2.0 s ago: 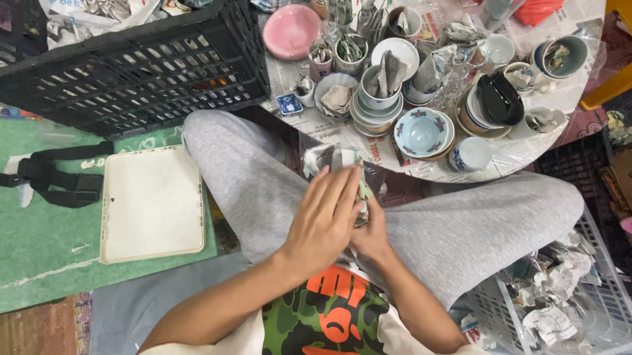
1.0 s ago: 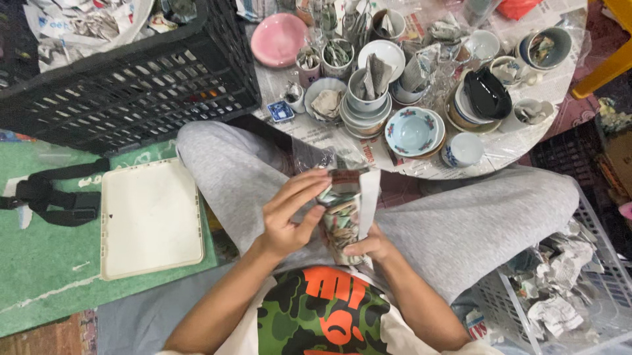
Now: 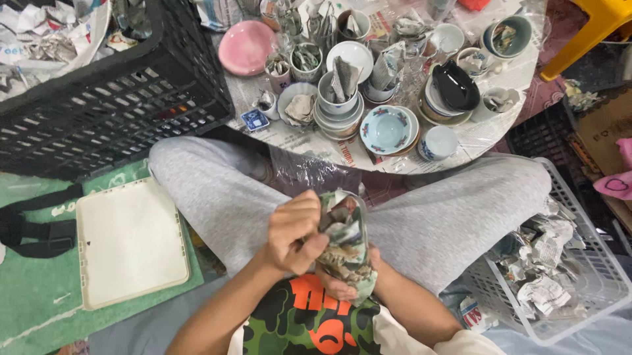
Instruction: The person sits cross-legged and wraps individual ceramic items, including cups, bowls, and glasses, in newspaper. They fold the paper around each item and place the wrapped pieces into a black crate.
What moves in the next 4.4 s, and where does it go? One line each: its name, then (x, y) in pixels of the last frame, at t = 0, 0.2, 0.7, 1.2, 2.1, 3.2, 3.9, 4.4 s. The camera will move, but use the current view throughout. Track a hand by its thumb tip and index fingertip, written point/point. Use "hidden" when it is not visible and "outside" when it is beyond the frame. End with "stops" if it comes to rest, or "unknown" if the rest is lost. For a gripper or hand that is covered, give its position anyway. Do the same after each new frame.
tall item wrapped in green-printed newspaper: (346, 247) (346, 249) (341, 249) (335, 265) (322, 266) (310, 198) (335, 221) (336, 216)
left hand: (325, 236)/(306, 239) (324, 243)/(309, 240) (336, 272)/(351, 195) (317, 233)/(336, 229) (312, 239)/(342, 245) (311, 203)/(326, 180) (356, 218)/(349, 195) (352, 204)/(340, 181)
right hand: (381, 268)/(339, 285) (381, 269)/(337, 287) (378, 271)/(314, 274) (373, 273)/(315, 281) (364, 277)/(321, 291) (334, 209)/(303, 227) (356, 181)/(341, 193) (360, 168)/(354, 171)

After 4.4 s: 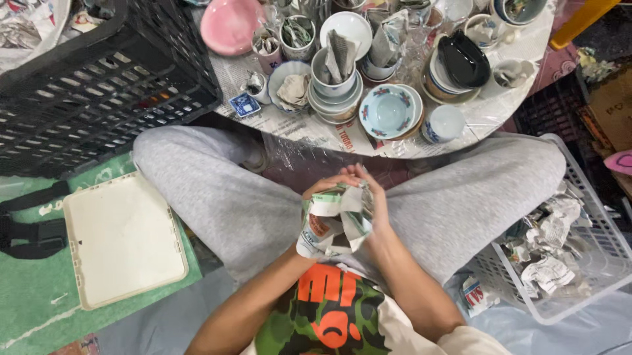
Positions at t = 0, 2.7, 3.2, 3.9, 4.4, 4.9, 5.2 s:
tall item wrapped in green-printed newspaper: (336, 219) hidden outside stops
newspaper sheet with blue headline: (339, 56) (339, 56) (339, 56) (339, 56) (339, 56) (342, 28) (334, 44)
right hand: (360, 164)/(353, 167) outside outside (439, 14)/(426, 21) (383, 32)/(398, 2) (355, 33)/(362, 20) (356, 40)/(360, 34)

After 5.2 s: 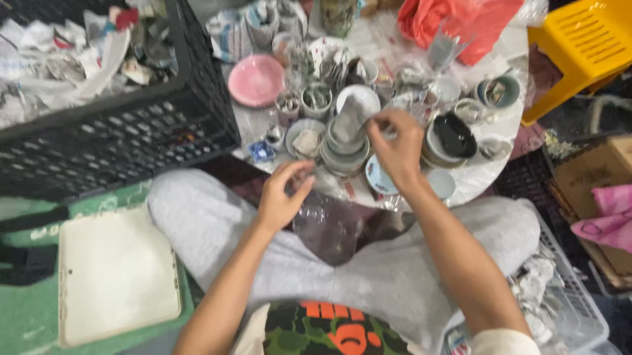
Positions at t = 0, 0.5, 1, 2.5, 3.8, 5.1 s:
newspaper sheet with blue headline: (351, 118) (336, 179) (341, 214) (341, 208) (330, 236) (318, 277)
small white cup with blue pattern: (345, 139) (345, 139) (345, 139) (345, 139) (345, 139) (320, 224)
left hand: (311, 179)/(311, 163) (333, 201)/(334, 175) (331, 225)/(336, 203) (304, 199)/(309, 188) (271, 201)/(288, 188) (326, 225)/(327, 194)
right hand: (373, 120)/(376, 116) (353, 192)/(362, 175) (360, 214)/(362, 207) (377, 226)/(369, 215) (378, 207)/(373, 202) (346, 252)/(337, 230)

